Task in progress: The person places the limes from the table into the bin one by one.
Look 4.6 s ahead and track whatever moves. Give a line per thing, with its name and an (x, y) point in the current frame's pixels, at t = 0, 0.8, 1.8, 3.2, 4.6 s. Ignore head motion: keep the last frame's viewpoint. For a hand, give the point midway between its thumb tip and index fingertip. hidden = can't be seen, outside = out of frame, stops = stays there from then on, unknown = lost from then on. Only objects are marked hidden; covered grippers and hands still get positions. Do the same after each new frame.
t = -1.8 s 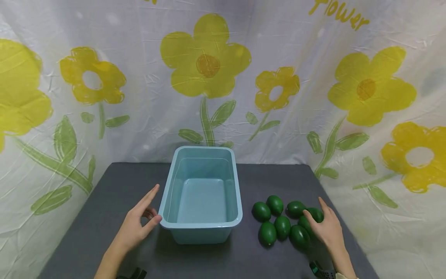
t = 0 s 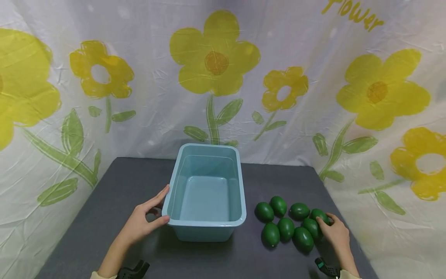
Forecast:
green lime: (319, 217) (319, 209) (284, 180) (236, 173) (209, 221)
right hand: (318, 214) (319, 205) (285, 179) (234, 170) (278, 179)

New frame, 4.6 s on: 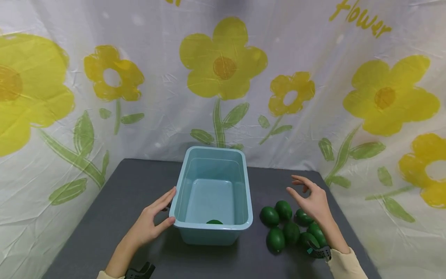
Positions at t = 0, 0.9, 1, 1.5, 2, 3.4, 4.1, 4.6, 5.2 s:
green lime: (316, 233) (316, 233) (316, 233) (319, 233) (319, 231) (326, 209) (303, 191) (281, 177) (253, 168)
right hand: (284, 183) (309, 222) (308, 225) (313, 229) (315, 232) (326, 208) (301, 191) (279, 177) (249, 168)

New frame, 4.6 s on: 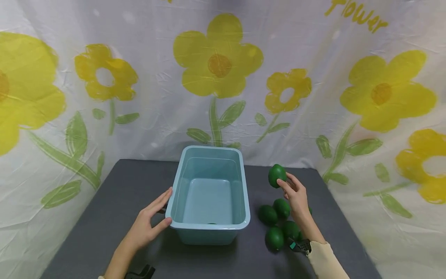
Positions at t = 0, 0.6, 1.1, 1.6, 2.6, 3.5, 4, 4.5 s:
green lime: (277, 176) (249, 167) (232, 174) (217, 217) stops
right hand: (276, 176) (246, 167) (231, 172) (234, 171) (265, 176) (292, 186) (304, 195) (300, 203)

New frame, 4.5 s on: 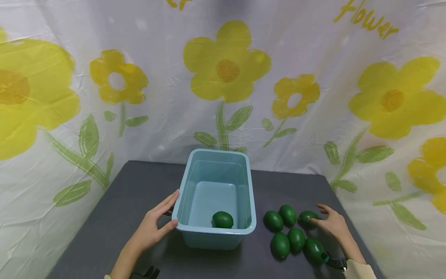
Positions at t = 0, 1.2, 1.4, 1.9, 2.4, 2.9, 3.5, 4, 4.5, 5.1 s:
green lime: (309, 219) (309, 217) (310, 213) (309, 205) (310, 199) (300, 192) (281, 184) (268, 179) (255, 175) (242, 177)
right hand: (307, 210) (303, 216) (304, 211) (305, 201) (306, 196) (296, 189) (277, 181) (264, 176) (251, 174) (239, 175)

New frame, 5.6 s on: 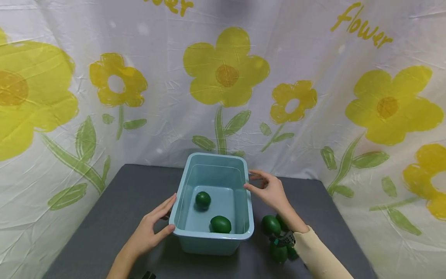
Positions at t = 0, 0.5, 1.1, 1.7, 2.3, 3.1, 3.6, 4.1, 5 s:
green lime: (284, 220) (284, 220) (284, 220) (284, 220) (283, 218) (285, 207) (288, 191) (287, 183) (270, 177)
right hand: (242, 178) (264, 182) (286, 194) (282, 208) (279, 219) (280, 206) (286, 189) (286, 183) (268, 177)

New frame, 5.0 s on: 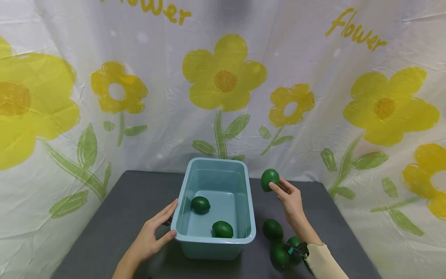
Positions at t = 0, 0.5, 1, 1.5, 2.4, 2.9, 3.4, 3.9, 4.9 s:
green lime: (270, 180) (260, 177) (247, 177) (236, 184) (218, 212) stops
right hand: (268, 180) (258, 178) (244, 176) (239, 176) (262, 175) (270, 189) (267, 209) (266, 222) (267, 222)

